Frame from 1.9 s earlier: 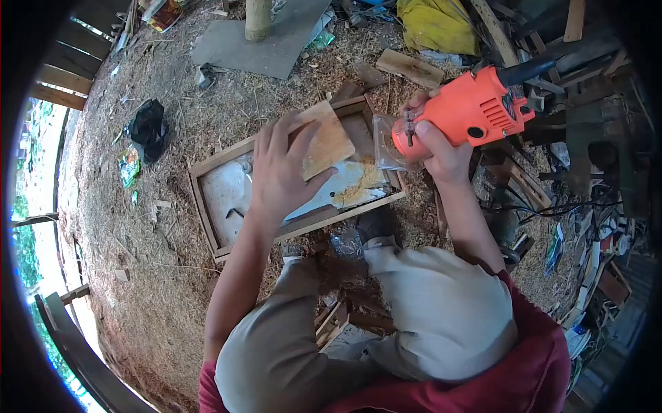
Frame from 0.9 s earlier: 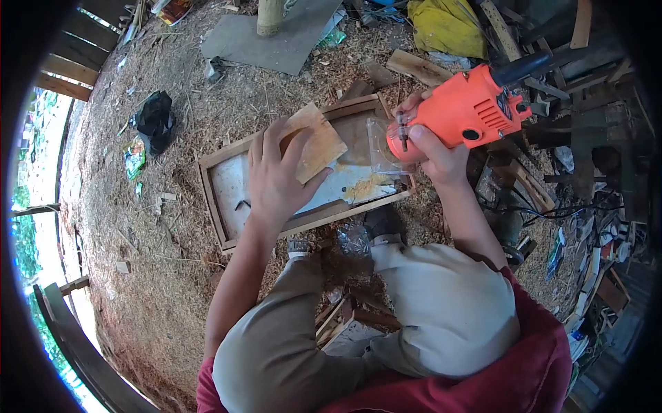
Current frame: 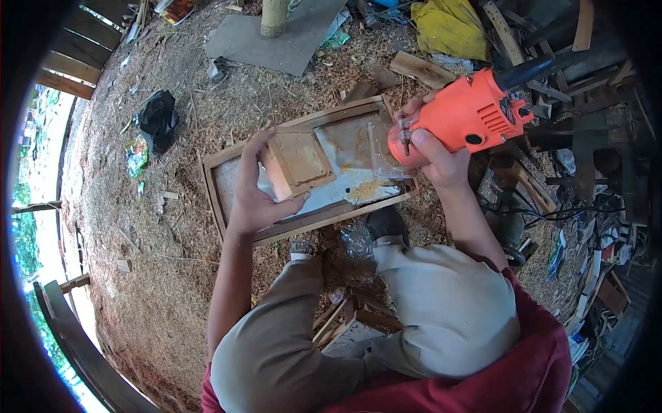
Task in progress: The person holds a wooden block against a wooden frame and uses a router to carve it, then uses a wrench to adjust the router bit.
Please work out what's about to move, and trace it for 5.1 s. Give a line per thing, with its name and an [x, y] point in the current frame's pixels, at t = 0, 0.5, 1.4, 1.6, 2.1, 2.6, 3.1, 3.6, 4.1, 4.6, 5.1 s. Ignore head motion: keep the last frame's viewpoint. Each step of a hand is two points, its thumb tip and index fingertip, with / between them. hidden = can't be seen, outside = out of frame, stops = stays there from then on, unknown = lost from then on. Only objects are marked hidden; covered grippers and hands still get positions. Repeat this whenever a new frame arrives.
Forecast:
orange trim router: [460, 117] [463, 116] [463, 117] [463, 117] [463, 118] [468, 116] [473, 114] [466, 110] [456, 112] [436, 113] [400, 114]
square carved wooden block: [296, 163] [302, 155] [311, 155] [313, 155] [314, 155] [332, 152] [346, 150] [342, 158] [329, 164] [335, 166] [339, 170]
left hand: [305, 194]/[272, 131] [317, 199]/[284, 141] [324, 186]/[318, 142] [324, 184]/[314, 140] [327, 182]/[324, 150] [345, 202]/[322, 141] [339, 191]/[322, 107] [363, 205]/[310, 132] [328, 196]/[295, 125] [344, 195]/[295, 140] [347, 207]/[300, 136]
right hand: [414, 134]/[428, 95] [419, 133]/[430, 98] [422, 135]/[432, 96] [421, 133]/[429, 104] [422, 135]/[432, 97] [428, 131]/[439, 95] [439, 124]/[446, 89] [430, 123]/[440, 88] [422, 127]/[428, 87] [400, 130]/[402, 90] [365, 141]/[363, 96]

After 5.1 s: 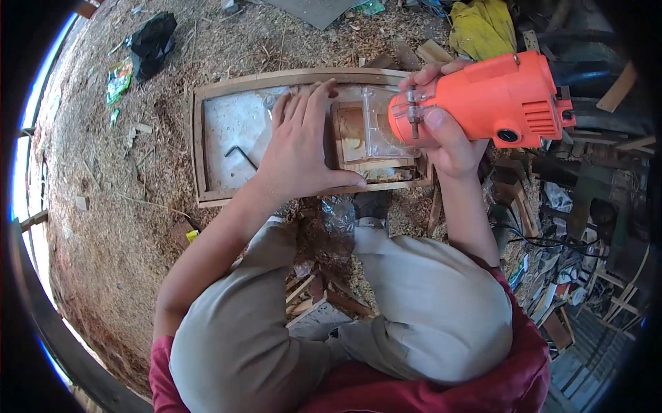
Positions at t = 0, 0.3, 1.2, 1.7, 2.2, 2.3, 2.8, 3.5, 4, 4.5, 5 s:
orange trim router: [478, 101] [442, 104] [421, 106] [422, 106] [420, 104] [419, 104] [418, 99] [419, 102] [421, 105] [422, 108] [420, 100]
left hand: [359, 179]/[331, 84] [351, 176]/[321, 104] [347, 175]/[315, 103] [347, 175]/[316, 105] stops
right hand: [429, 114]/[442, 66] [400, 122]/[412, 66] [380, 127]/[391, 70] [382, 123]/[392, 70] [384, 121]/[387, 69] [385, 121]/[388, 69] [376, 116]/[388, 63] [376, 118]/[390, 63] [380, 122]/[392, 70] [384, 123]/[394, 71] [377, 115]/[392, 65]

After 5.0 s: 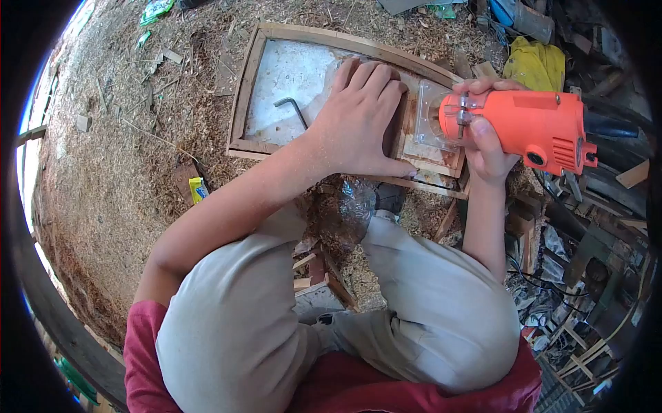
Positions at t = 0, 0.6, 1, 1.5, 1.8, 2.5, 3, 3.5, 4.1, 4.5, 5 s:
right hand: [472, 121]/[500, 83] [467, 119]/[495, 80] [468, 120]/[488, 76] [464, 119]/[492, 79] [465, 119]/[494, 80] [464, 120]/[491, 82] [465, 121]/[492, 83] [464, 122]/[490, 86] [467, 126]/[492, 90] [470, 130]/[494, 90] [467, 132]/[496, 95]

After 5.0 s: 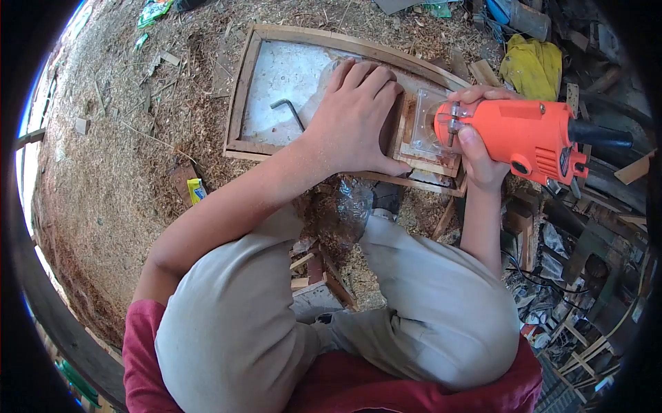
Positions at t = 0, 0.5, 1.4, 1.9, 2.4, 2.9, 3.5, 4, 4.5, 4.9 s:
orange trim router: [506, 133] [507, 135] [526, 140] [512, 136] [508, 136] [504, 133] [502, 123] [506, 134] [504, 128] [503, 123]
right hand: [461, 129]/[490, 92] [462, 132]/[495, 91] [508, 139]/[521, 100] [479, 133]/[500, 92] [472, 132]/[495, 93] [460, 127]/[494, 90] [458, 118]/[489, 81] [465, 130]/[494, 91] [461, 121]/[491, 86] [459, 116]/[490, 81]

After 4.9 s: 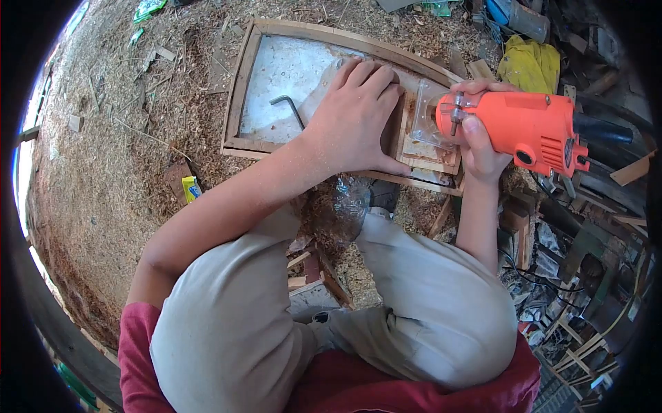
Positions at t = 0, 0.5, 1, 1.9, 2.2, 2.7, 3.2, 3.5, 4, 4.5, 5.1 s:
orange trim router: [507, 125] [505, 122] [503, 121] [503, 121] [504, 122] [503, 126] [504, 128] [504, 128] [505, 130] [505, 132] [569, 161]
right hand: [463, 116]/[495, 83] [462, 114]/[492, 77] [458, 117]/[489, 79] [457, 116]/[489, 79] [458, 117]/[488, 80] [460, 118]/[490, 84] [462, 117]/[488, 88] [462, 119]/[490, 85] [461, 122]/[492, 88] [461, 123]/[495, 89] [553, 162]/[567, 114]

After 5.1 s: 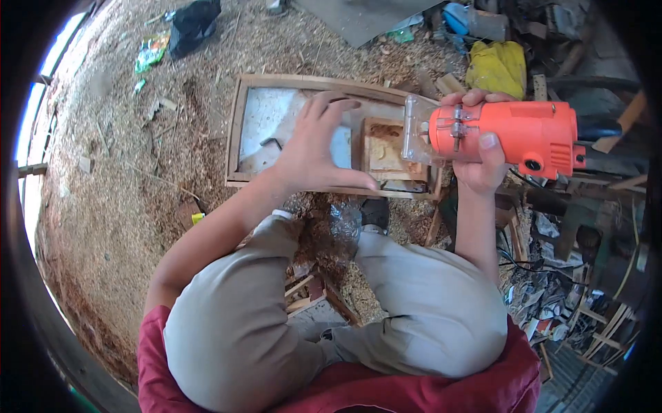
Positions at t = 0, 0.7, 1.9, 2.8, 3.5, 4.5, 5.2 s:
orange trim router: [501, 133] hidden [605, 310] [593, 329] [590, 347] [601, 342] [563, 290]

